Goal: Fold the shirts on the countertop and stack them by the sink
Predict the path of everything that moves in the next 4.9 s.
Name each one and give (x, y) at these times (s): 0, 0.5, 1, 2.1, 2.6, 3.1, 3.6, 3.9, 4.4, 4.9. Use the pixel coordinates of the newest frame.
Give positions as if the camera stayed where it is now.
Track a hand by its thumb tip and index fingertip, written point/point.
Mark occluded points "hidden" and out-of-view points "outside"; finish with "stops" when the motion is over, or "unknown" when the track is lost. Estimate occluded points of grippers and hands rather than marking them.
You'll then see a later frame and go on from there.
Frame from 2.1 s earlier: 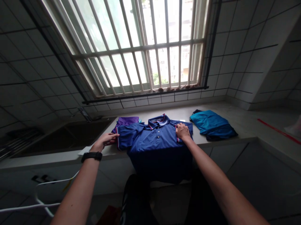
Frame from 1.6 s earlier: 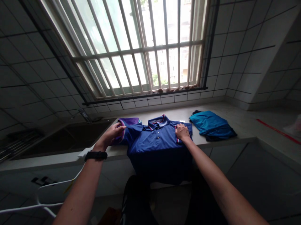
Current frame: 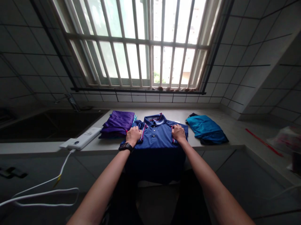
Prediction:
left hand: (139, 130)/(138, 130) (139, 130)/(138, 130) (139, 130)/(137, 130) (139, 130)/(138, 130) (139, 130)/(138, 130) (139, 130)/(138, 130) (139, 130)/(138, 130) (139, 130)/(138, 130) (141, 129)/(137, 123) (140, 117)/(140, 115)
right hand: (173, 129)/(172, 129) (173, 129)/(173, 128) (173, 129)/(173, 129) (174, 129)/(173, 128) (174, 129)/(173, 128) (173, 129)/(173, 128) (174, 129)/(173, 127) (174, 129)/(173, 128) (172, 128)/(173, 121) (171, 122)/(170, 120)

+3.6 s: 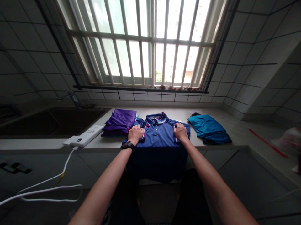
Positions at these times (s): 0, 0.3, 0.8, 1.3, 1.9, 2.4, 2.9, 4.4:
navy blue polo shirt: (158, 146) (158, 147) (157, 146) (155, 143) (159, 144) (160, 142) (159, 139) (163, 141)
left hand: (141, 128)/(140, 129) (141, 128)/(140, 129) (143, 127)/(139, 122) (142, 115)/(142, 113) (137, 144)/(140, 142) (147, 132)/(147, 131) (147, 121)/(149, 120) (141, 145)/(143, 137)
right hand: (176, 128)/(175, 127) (176, 128)/(175, 127) (174, 127)/(175, 120) (173, 121)/(172, 119) (182, 144)/(181, 146) (179, 132)/(175, 132) (175, 121)/(172, 119) (184, 138)/(184, 134)

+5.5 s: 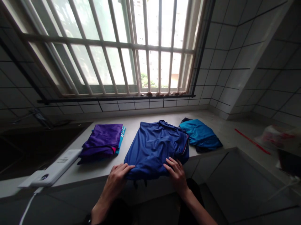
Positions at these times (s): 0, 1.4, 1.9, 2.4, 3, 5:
navy blue polo shirt: (155, 150) (163, 142) (155, 142) (155, 150) (161, 140) (104, 136)
left hand: (124, 171)/(135, 167) (146, 145)/(148, 141) (151, 150)/(148, 149) (135, 173)/(144, 161) (147, 127)/(148, 123) (109, 141)/(112, 134)
right hand: (172, 168)/(163, 163) (181, 123)/(176, 119) (168, 138)/(167, 134) (173, 173)/(158, 167) (173, 135)/(174, 127) (103, 138)/(105, 136)

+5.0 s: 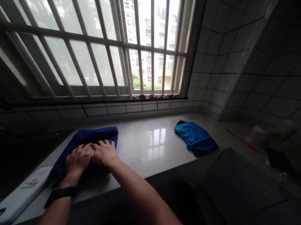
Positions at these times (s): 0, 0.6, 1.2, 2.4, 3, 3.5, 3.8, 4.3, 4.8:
left hand: (96, 153)/(100, 144) (89, 147)/(90, 144) (133, 162)/(133, 162) stops
right hand: (88, 151)/(90, 147) (161, 149)/(158, 148) (159, 152)/(160, 154) stops

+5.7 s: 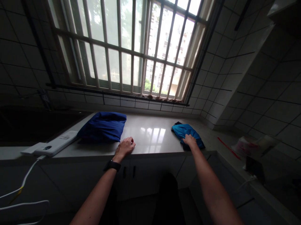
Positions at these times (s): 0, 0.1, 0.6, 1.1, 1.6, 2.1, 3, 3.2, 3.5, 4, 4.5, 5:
turquoise shirt: (187, 134) (187, 134) (168, 111) (145, 138) (147, 137) (142, 141) (147, 139) (150, 130) (155, 146) (154, 134) (149, 148) (152, 147)
left hand: (133, 143)/(133, 144) (133, 143)/(133, 144) (133, 143)/(134, 144) (134, 143)/(135, 141) (134, 144)/(137, 143) (131, 137)/(133, 137) unknown
right hand: (181, 138)/(184, 136) (182, 138)/(184, 137) (178, 96)/(178, 98) (152, 133)/(154, 134) (155, 138)/(154, 135) (151, 138)/(148, 142) (155, 131)/(160, 129) (157, 111)/(163, 113) (153, 117)/(157, 116) (157, 104)/(157, 103) (149, 141)/(153, 139) (153, 139)/(153, 138)

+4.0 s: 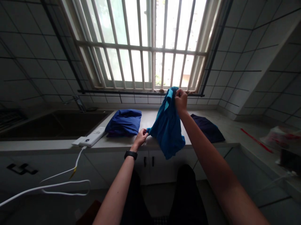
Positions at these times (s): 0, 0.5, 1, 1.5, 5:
turquoise shirt: (168, 127) (164, 140) (166, 139) (166, 139) (162, 125)
left hand: (149, 134)/(148, 133) (152, 135)/(150, 131) (151, 136)/(150, 133) (151, 136)/(150, 133) (154, 137)/(153, 138)
right hand: (169, 97)/(169, 96) (164, 134)/(167, 132) (168, 131)/(168, 131) (167, 131)/(168, 132) (173, 86)/(166, 85)

